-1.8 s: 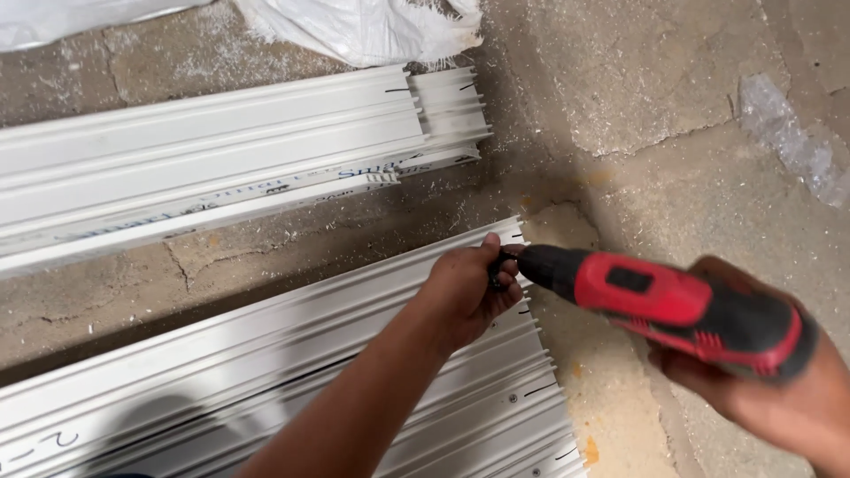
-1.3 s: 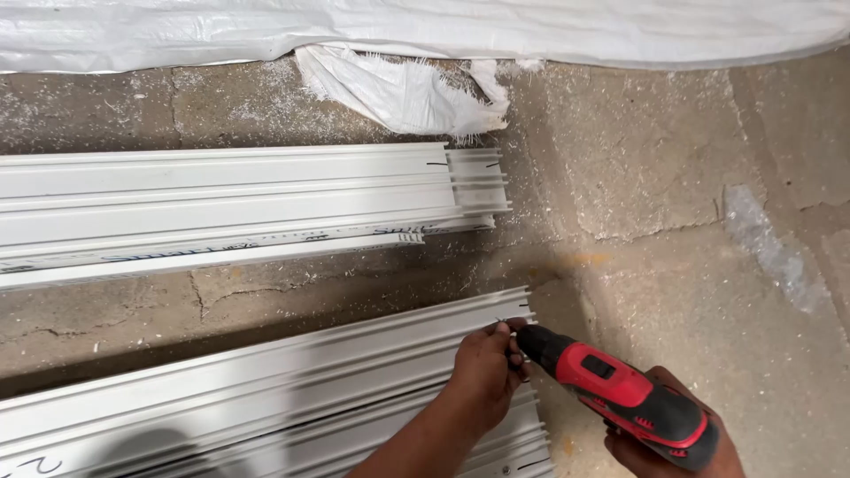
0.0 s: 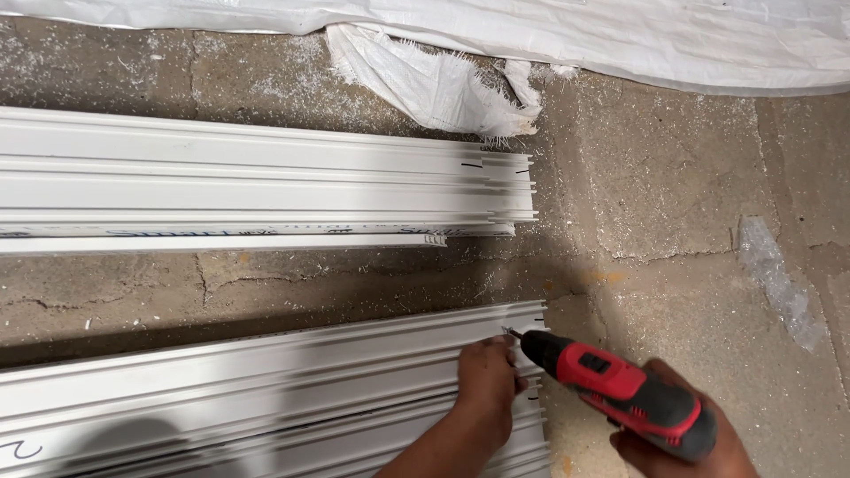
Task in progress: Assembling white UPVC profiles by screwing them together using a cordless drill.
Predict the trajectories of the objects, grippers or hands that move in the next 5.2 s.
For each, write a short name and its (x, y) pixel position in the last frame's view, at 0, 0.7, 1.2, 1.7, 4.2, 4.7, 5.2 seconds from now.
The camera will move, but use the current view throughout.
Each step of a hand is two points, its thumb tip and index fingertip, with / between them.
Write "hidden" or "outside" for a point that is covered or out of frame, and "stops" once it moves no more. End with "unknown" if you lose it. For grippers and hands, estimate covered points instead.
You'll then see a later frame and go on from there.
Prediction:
red and black cordless drill: (622, 393) (618, 312) (624, 320) (601, 315) hidden hidden hidden
left hand: (503, 335)/(519, 338) (676, 307)/(618, 292) (675, 323)/(628, 305) (647, 314)/(601, 294) unknown
right hand: (622, 446)/(625, 397) (601, 358)/(603, 343) (603, 365)/(597, 349) (605, 355)/(592, 347) unknown

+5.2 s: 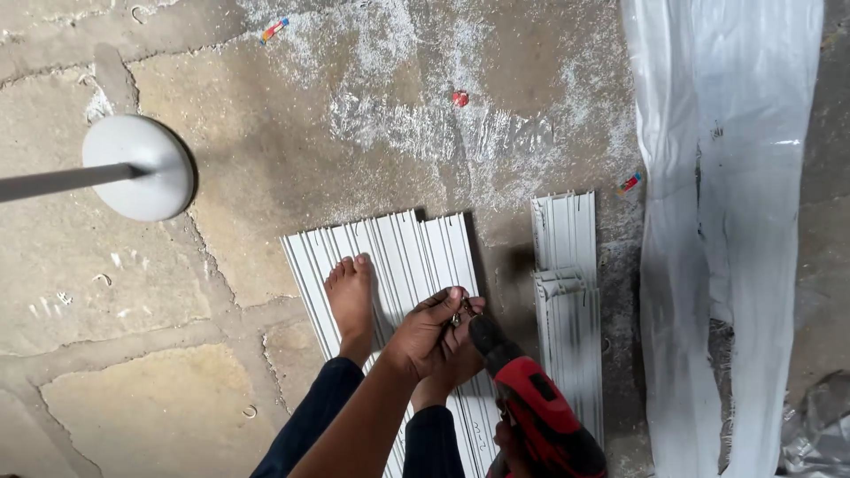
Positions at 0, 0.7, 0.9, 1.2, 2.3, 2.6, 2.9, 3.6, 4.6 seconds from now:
red and black cordless drill: (538, 402) (474, 312) (466, 290) (467, 290) (470, 296) (466, 290) (469, 289) (461, 282) (505, 398)
handful of small screws: (458, 316) hidden hidden hidden hidden hidden hidden hidden (406, 334)
small metal screw: (466, 305) hidden hidden hidden (457, 248) (456, 246) (454, 248) hidden (455, 241)
left hand: (452, 289)/(463, 293) (448, 254)/(459, 262) (453, 240)/(455, 243) (453, 241)/(455, 245) (463, 247)/(453, 275) (470, 270)/(459, 305) (467, 258)/(469, 293) (428, 279)/(445, 318) (391, 303)/(410, 315)
right hand: (501, 457)/(523, 420) (459, 336)/(484, 292) (456, 314)/(479, 273) (461, 314)/(481, 270) (461, 314)/(477, 272) (457, 302)/(470, 269) (463, 294)/(471, 259) (478, 301)/(467, 251) (490, 441)/(499, 402)

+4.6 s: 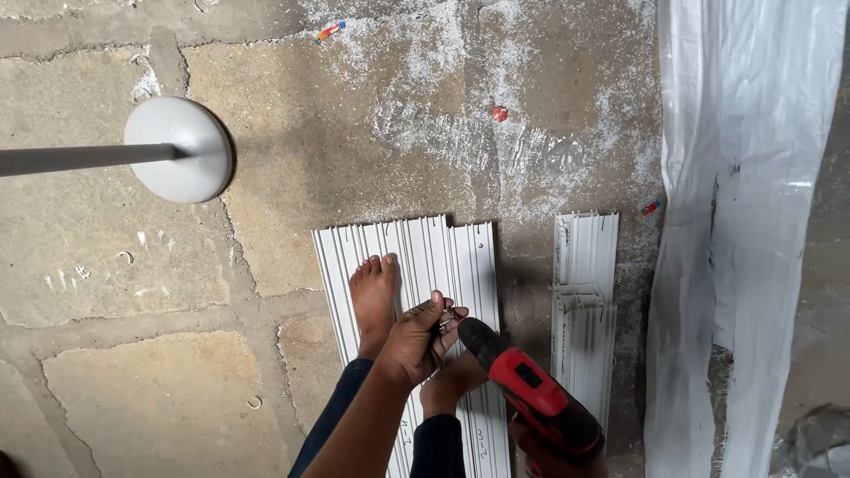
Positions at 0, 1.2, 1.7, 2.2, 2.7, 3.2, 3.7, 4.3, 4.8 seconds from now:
red and black cordless drill: (534, 392) (558, 385) (460, 312) (451, 283) (453, 280) (444, 276) (447, 278) (433, 289) (473, 380)
handful of small screws: (445, 323) (461, 318) hidden hidden hidden hidden hidden hidden (383, 318)
small metal screw: (452, 313) (468, 309) (452, 272) (441, 249) (437, 239) stops
left hand: (434, 292)/(449, 306) (454, 283)/(470, 302) (437, 254)/(450, 265) (437, 239)/(446, 241) (436, 255)/(440, 266) (449, 257)/(447, 291) (446, 254)/(454, 281) (408, 286)/(424, 307) (377, 303)/(392, 299)
right hand: (519, 431)/(527, 396) (540, 426)/(547, 396) (458, 339)/(470, 286) (453, 303)/(460, 261) (455, 300)/(461, 260) (443, 283)/(455, 269) (453, 271)/(456, 254) (447, 308)/(443, 260) (463, 419)/(466, 373)

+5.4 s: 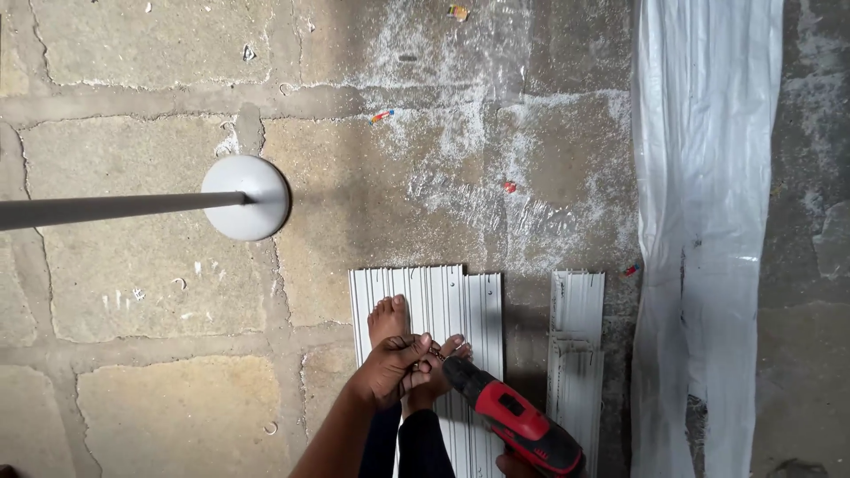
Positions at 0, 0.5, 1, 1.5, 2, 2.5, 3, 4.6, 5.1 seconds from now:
red and black cordless drill: (518, 418) (479, 393) (463, 364) (422, 330) (423, 331) (421, 330) (418, 319) hidden hidden
handful of small screws: (428, 356) (416, 340) (415, 327) hidden hidden hidden hidden hidden hidden
small metal screw: (437, 355) (424, 337) (426, 322) (424, 301) (425, 299) (421, 298) (416, 285) stops
left hand: (425, 336)/(433, 350) (410, 318)/(421, 329) (414, 303)/(423, 315) (414, 292)/(425, 297) (417, 292)/(427, 297) (412, 292)/(419, 306) (423, 313)/(413, 339) (356, 321)/(369, 325) (363, 323)/(374, 337)
right hand: (505, 458)/(512, 422) (468, 423)/(477, 393) (451, 386)/(457, 374) (418, 346)/(428, 312) (421, 350)/(432, 312) (417, 347)/(429, 307) (416, 336)/(429, 317) unknown

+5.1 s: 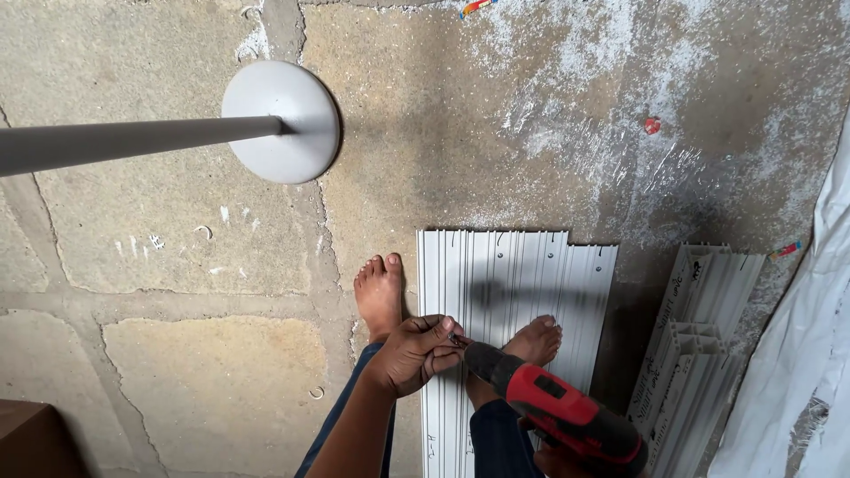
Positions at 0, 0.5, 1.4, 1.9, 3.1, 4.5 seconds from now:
red and black cordless drill: hidden hidden (460, 316) (458, 317) (457, 292) (460, 299)
small metal screw: (454, 339) (450, 327) (451, 259) (451, 260) (453, 251) hidden
left hand: (447, 315)/(459, 332) (448, 306)/(454, 324) (447, 257)/(459, 260) (447, 256)/(457, 260) (463, 287)/(445, 302) (460, 284)/(450, 305)

